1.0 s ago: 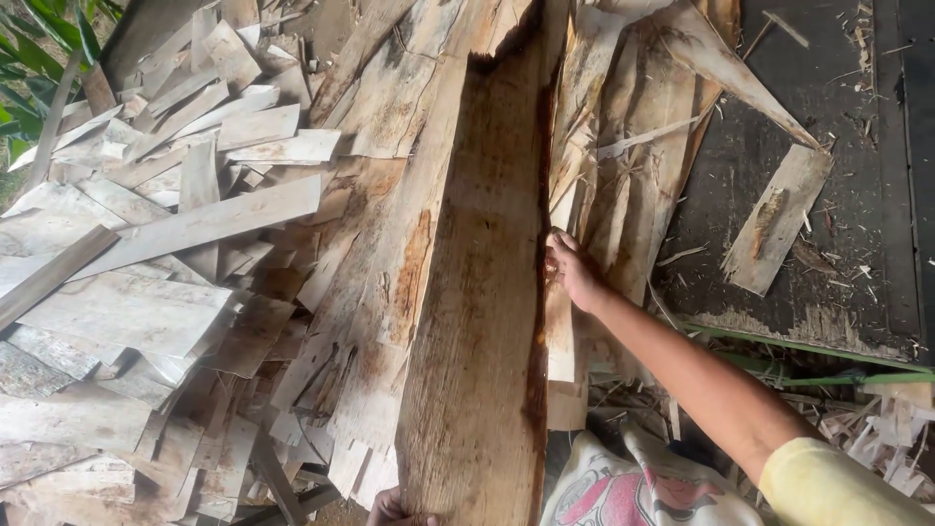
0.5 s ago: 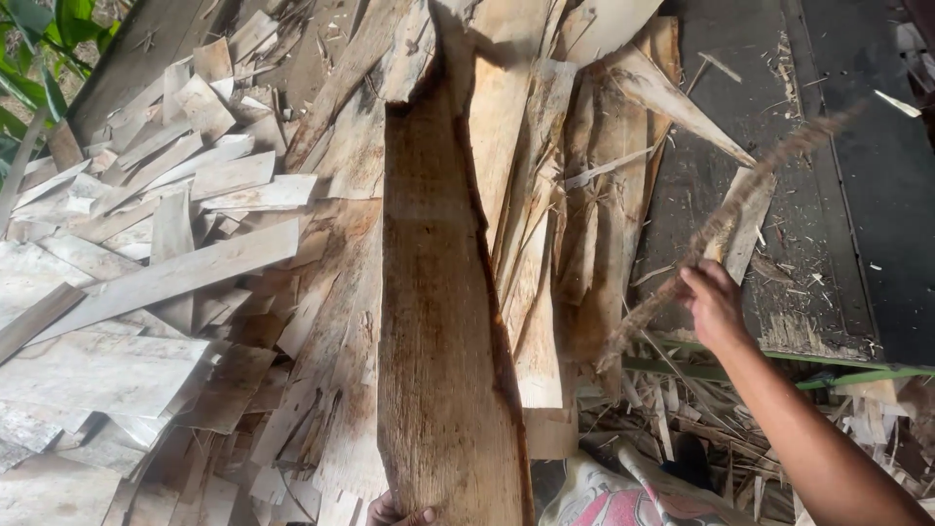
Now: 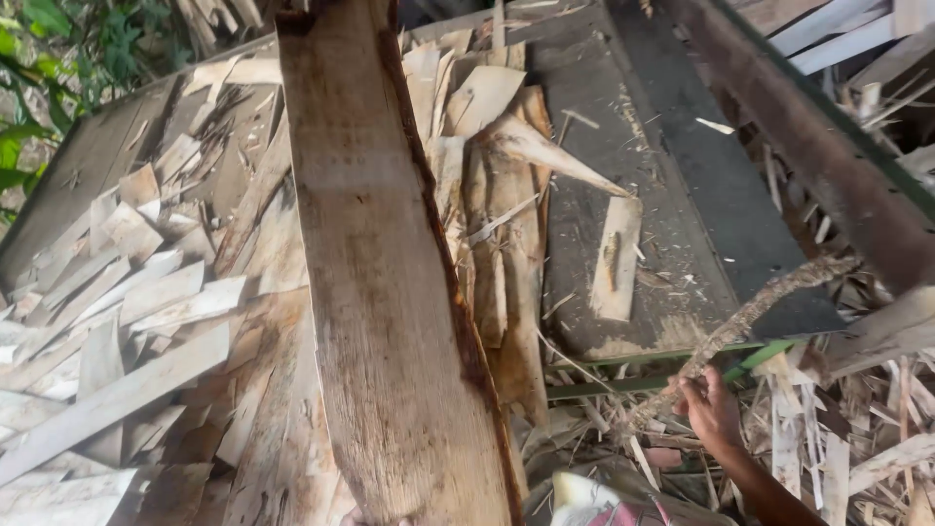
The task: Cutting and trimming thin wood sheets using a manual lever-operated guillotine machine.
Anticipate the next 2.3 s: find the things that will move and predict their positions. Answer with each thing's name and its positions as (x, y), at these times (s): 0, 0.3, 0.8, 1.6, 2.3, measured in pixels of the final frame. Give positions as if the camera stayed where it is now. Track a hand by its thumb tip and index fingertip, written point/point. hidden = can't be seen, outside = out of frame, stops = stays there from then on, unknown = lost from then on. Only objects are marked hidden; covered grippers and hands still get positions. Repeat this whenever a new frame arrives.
long bark-edged wood sheet: (387, 270) (547, 225) (660, 225) (669, 238) (661, 269)
thin bark strip: (726, 333) (819, 385) (916, 448) hidden hidden
green guillotine lever with blade: (818, 146) (818, 146) (818, 146) (849, 187) (885, 207)
left hand: (408, 498)/(395, 465) (555, 338)/(546, 321) (659, 310)/(656, 308) (669, 351)/(655, 337) (530, 363)/(510, 350)
right hand: (685, 380)/(692, 370) (826, 432)/(833, 413) outside outside outside

